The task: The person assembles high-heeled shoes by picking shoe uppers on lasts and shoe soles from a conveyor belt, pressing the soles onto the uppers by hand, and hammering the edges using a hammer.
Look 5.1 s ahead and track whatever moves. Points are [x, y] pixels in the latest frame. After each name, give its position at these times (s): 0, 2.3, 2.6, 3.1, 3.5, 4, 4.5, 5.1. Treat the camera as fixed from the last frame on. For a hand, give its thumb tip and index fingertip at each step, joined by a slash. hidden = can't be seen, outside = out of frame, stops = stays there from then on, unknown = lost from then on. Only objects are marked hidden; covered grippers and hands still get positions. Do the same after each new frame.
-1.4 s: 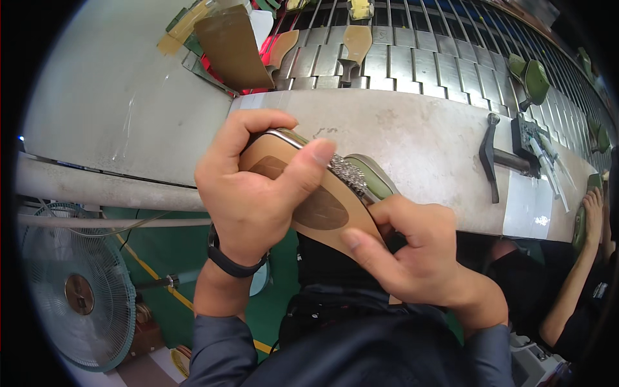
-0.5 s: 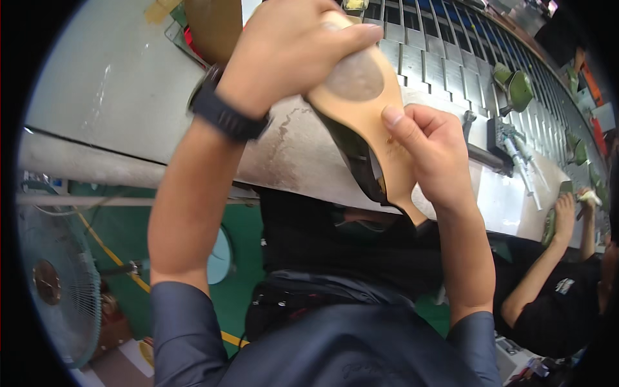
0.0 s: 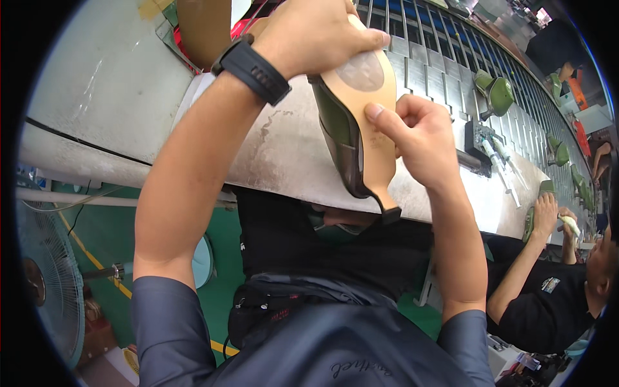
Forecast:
green-lasted silver high-heeled shoe with tan sole: [358, 121] [360, 183] [358, 176] [391, 175] [394, 172] [390, 171] stops
left hand: [375, 53]/[353, 37] [335, 101]/[379, 129] [348, 89]/[362, 101] [403, 81]/[409, 104] [413, 85]/[409, 105] [405, 83]/[402, 104] [409, 82]/[403, 99] [408, 82]/[400, 99]
right hand: [371, 105]/[386, 117] [373, 162]/[368, 142] [394, 121]/[390, 112] [393, 121]/[424, 130] [399, 126]/[416, 130] [397, 144]/[407, 157] [395, 147]/[416, 161] [394, 168]/[392, 147]

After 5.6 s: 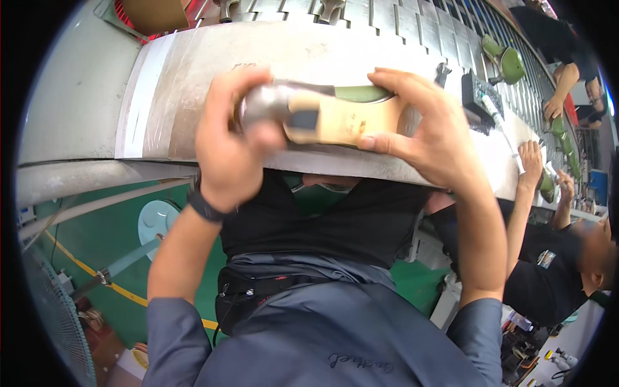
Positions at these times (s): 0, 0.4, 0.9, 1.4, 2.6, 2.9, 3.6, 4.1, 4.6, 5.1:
green-lasted silver high-heeled shoe with tan sole: [329, 114] [325, 116] [329, 108] [334, 108] [348, 100] [350, 100] [352, 100] [351, 98] [356, 99] [362, 99]
black cobbler's hammer: [442, 85] [442, 85] [442, 85] [442, 85] [442, 85] [442, 85] [442, 85] [442, 85] [448, 105] [487, 119]
left hand: [291, 131]/[267, 73] [310, 186]/[303, 125] [309, 142]/[298, 133] [314, 144]/[302, 136] [331, 136]/[335, 60] [335, 140]/[343, 63] [339, 138]/[345, 61] [335, 136]/[344, 60] [359, 118]/[360, 47] [376, 123]/[384, 54]
right hand: [364, 136]/[378, 72] [346, 134]/[354, 67] [338, 140]/[351, 79] [339, 144]/[345, 73] [369, 121]/[366, 56] [370, 122]/[368, 58] [362, 120]/[366, 48] [370, 102]/[385, 45] [448, 105]/[445, 87] [453, 113]/[454, 92]

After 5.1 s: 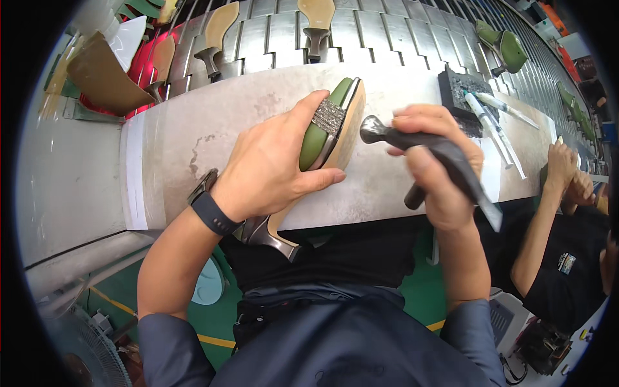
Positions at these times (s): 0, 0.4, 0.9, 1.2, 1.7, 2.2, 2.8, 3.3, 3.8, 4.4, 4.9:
green-lasted silver high-heeled shoe with tan sole: [309, 150] [317, 151] [315, 151] [313, 154] [318, 168] [325, 172] [316, 169] [317, 173] [294, 179] [287, 174] [291, 178]
black cobbler's hammer: [437, 158] [408, 140] [389, 197] [406, 163] [389, 91] [416, 159] [417, 92] [338, 250] [311, 261] [304, 268] [324, 263]
left hand: [331, 171]/[323, 90] [332, 172]/[326, 90] [329, 170]/[323, 90] [323, 181]/[319, 94] [323, 202]/[333, 114] [322, 206]/[334, 114] [319, 200]/[328, 113] [317, 191]/[325, 113] [312, 169]/[316, 124] [316, 161]/[319, 118] [331, 159]/[327, 108]
right hand: [403, 150]/[402, 120] [380, 134]/[376, 113] [348, 191]/[355, 160] [371, 164]/[377, 130] [364, 83]/[358, 88] [388, 172]/[396, 136] [411, 86]/[398, 81] [314, 231]/[321, 204] [291, 242]/[293, 215] [278, 245]/[275, 224] [290, 232]/[290, 212]

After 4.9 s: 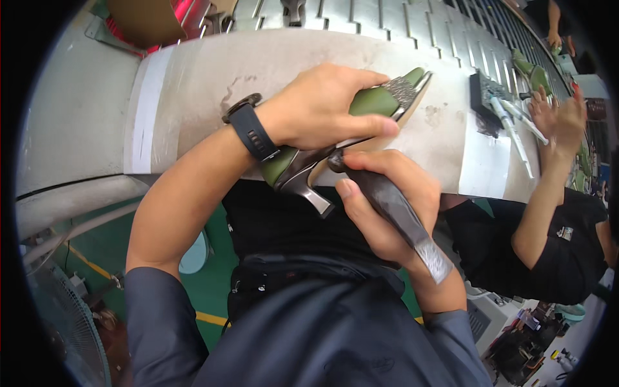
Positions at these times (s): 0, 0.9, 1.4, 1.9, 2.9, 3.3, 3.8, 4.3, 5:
green-lasted silver high-heeled shoe with tan sole: [343, 131] [408, 108] [338, 159] [303, 117] [303, 117] [302, 115] [301, 116] [304, 117] [310, 123]
black cobbler's hammer: [389, 208] [569, 255] [559, 236] [407, 189] [418, 140] [418, 143] [407, 230] [445, 208] [411, 105]
left hand: [393, 117]/[388, 75] [458, 150]/[471, 22] [418, 226]/[466, 140] [351, 180]/[326, 144] [354, 188]/[338, 155] [354, 185]/[339, 154] [340, 168]/[338, 152] [354, 186]/[334, 152] [346, 191]/[348, 172]
right hand: [344, 180]/[355, 156] [518, 357]/[547, 191] [564, 296]/[524, 192] [386, 182]/[375, 166] [399, 148]/[384, 123] [385, 152]/[380, 130] [365, 231]/[364, 199] [459, 228]/[445, 179] [388, 101]/[385, 106]

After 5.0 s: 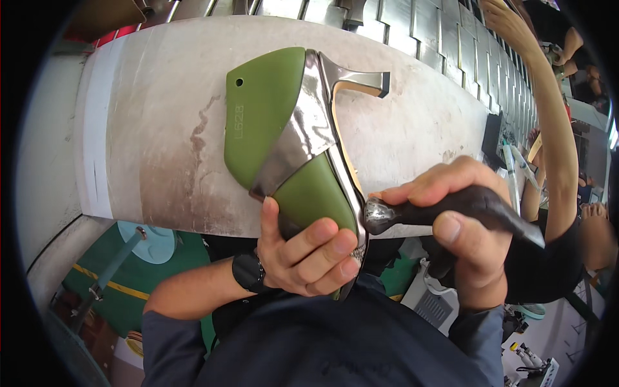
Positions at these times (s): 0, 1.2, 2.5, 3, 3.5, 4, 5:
green-lasted silver high-heeled shoe with tan sole: [305, 164] [308, 144] [238, 137] [228, 135] [384, 188] [468, 13] [479, 50]
black cobbler's hammer: [455, 206] [460, 140] [437, 177] stops
left hand: [344, 252]/[356, 253] [353, 234]/[358, 234] [238, 234]/[215, 197] [166, 255]/[151, 188] [183, 297]/[211, 190] [344, 194]/[348, 168] [370, 300]/[391, 288]
right hand: [441, 224]/[422, 193] [429, 142]/[402, 139] [488, 191]/[483, 187] [487, 187]/[480, 172] [499, 188]/[471, 165] [499, 16]/[497, 13] [431, 359]/[399, 335]

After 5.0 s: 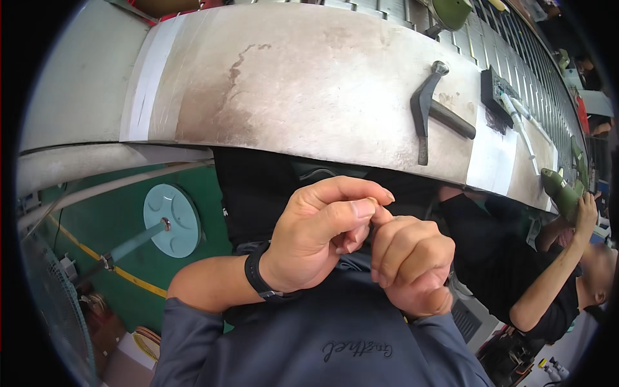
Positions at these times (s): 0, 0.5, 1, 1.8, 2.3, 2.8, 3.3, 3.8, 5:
tan sole with silver heel: outside outside outside outside outside outside outside outside [364, 36]
left hand: [360, 199]/[385, 192] [356, 204]/[381, 201] [361, 197]/[385, 195] [346, 201]/[360, 179] [339, 199]/[347, 183] [326, 165]/[326, 136] [322, 174]/[327, 113] [327, 154]/[327, 113] outside
right hand: [451, 296]/[408, 277] [379, 326]/[378, 291] [401, 324]/[387, 295] [455, 258]/[417, 268] [316, 274]/[338, 267] [336, 236]/[348, 213] [421, 97]/[422, 87] [417, 100]/[421, 89] [401, 27]/[409, 17]

